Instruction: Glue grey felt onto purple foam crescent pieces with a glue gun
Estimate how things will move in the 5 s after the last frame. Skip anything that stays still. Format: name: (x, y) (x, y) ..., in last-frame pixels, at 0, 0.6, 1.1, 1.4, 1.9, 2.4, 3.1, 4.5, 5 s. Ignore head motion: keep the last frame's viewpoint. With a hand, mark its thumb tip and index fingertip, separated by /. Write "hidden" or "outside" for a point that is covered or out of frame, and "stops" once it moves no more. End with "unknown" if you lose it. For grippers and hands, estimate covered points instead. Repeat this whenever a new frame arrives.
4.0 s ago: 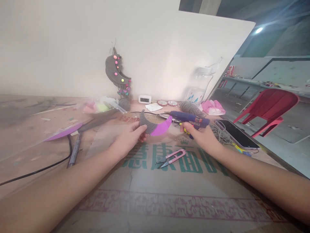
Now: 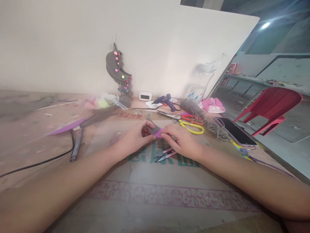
left hand: (158, 136)/(154, 130) (157, 136)/(154, 131) (151, 128)/(152, 130) (149, 127)/(152, 126) (151, 128)/(153, 128) (148, 125)/(150, 126) (152, 129)/(153, 128) (154, 133)/(157, 128) (154, 133)/(157, 129)
right hand: (162, 136)/(160, 137) (167, 124)/(168, 126) (170, 123)/(170, 124) (169, 124)/(170, 125) (170, 122)/(171, 123) (170, 122)/(165, 119) (163, 130)/(159, 128) (163, 128)/(165, 133) (164, 128)/(164, 132)

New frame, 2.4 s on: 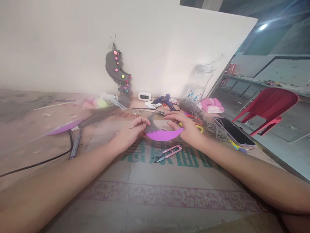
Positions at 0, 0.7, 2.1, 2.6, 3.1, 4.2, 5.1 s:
purple foam crescent partly wrapped in grey: (154, 131) (156, 134) (160, 133) (160, 133) (161, 134) (156, 136) (156, 135)
left hand: (148, 125)/(149, 126) (151, 129)/(152, 128) (153, 134)/(156, 128) (153, 133)/(156, 129) (155, 134)/(156, 128) (154, 129)/(155, 135) (155, 132)/(153, 138)
right hand: (169, 122)/(164, 120) (162, 130)/(159, 129) (163, 128)/(165, 133) (163, 128)/(164, 132) (163, 129)/(164, 134) (161, 135)/(159, 136) (161, 135)/(161, 138)

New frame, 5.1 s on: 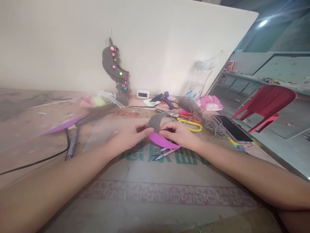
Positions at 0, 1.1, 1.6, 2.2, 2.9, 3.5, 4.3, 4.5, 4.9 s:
right hand: (159, 133)/(160, 136) (159, 132)/(160, 135) (159, 133)/(160, 135) (158, 133)/(161, 137) (158, 133)/(161, 137) (165, 121)/(168, 124) (167, 123)/(168, 124) (164, 123)/(164, 128) (158, 132)/(159, 134)

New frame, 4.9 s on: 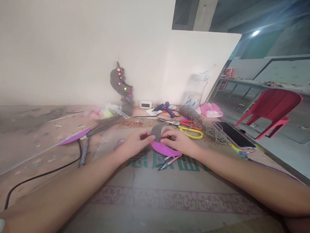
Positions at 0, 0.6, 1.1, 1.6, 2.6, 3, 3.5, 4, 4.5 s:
purple foam crescent partly wrapped in grey: (156, 142) (156, 142) (157, 142) (156, 141) (150, 131) (149, 133) (154, 132) (156, 137) (157, 138)
left hand: (155, 136)/(151, 142) (156, 137)/(150, 143) (156, 137)/(151, 144) (154, 134)/(151, 141) (149, 129)/(149, 130) (151, 129)/(151, 125) (150, 130)/(150, 125) (151, 133)/(148, 140) (152, 131)/(150, 142)
right hand: (160, 140)/(162, 142) (160, 142)/(162, 144) (160, 141)/(161, 144) (161, 138)/(162, 142) (164, 138)/(167, 138) (165, 145)/(165, 146) (160, 158)/(160, 150) (161, 140)/(162, 143) (161, 139)/(164, 144)

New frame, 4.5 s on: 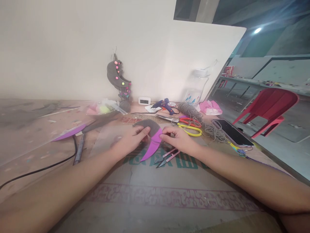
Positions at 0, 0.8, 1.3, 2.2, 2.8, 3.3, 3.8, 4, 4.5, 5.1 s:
purple foam crescent partly wrapped in grey: (155, 135) (156, 141) (157, 144) (152, 137) (152, 136) (153, 136) (152, 134) (152, 133) (150, 130) (150, 130)
blue hot glue gun: (163, 104) (163, 104) (163, 104) (163, 104) (163, 103) (166, 100) (177, 113) (178, 122) (174, 133) (171, 137)
left hand: (151, 128)/(148, 139) (154, 131)/(150, 141) (154, 134)/(151, 143) (148, 125)/(145, 136) (147, 126)/(145, 136) (148, 126)/(146, 136) (145, 126)/(144, 133) (145, 124)/(144, 132) (144, 122)/(143, 124) (144, 123)/(143, 125)
right hand: (160, 136)/(163, 141) (160, 136)/(161, 139) (156, 142)/(162, 144) (174, 116)/(173, 120) (169, 110)/(169, 105) (167, 107)/(169, 104) (170, 121)/(170, 122) (172, 127)/(175, 134) (168, 140)/(171, 139) (167, 143)/(171, 141)

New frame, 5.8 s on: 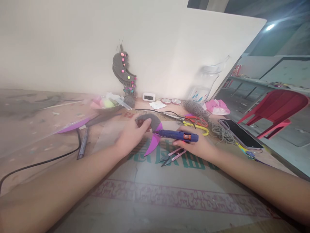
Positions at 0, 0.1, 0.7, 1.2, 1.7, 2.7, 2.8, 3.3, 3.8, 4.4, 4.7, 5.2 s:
right hand: (172, 142)/(178, 140) (173, 143)/(178, 141) (173, 142)/(179, 140) (173, 143)/(179, 140) (173, 142)/(180, 141) (173, 143)/(180, 140) (174, 141)/(182, 139) (175, 138)/(179, 134) (176, 138)/(178, 133) (175, 138)/(181, 136) (176, 138)/(179, 135) (175, 138)/(179, 135)

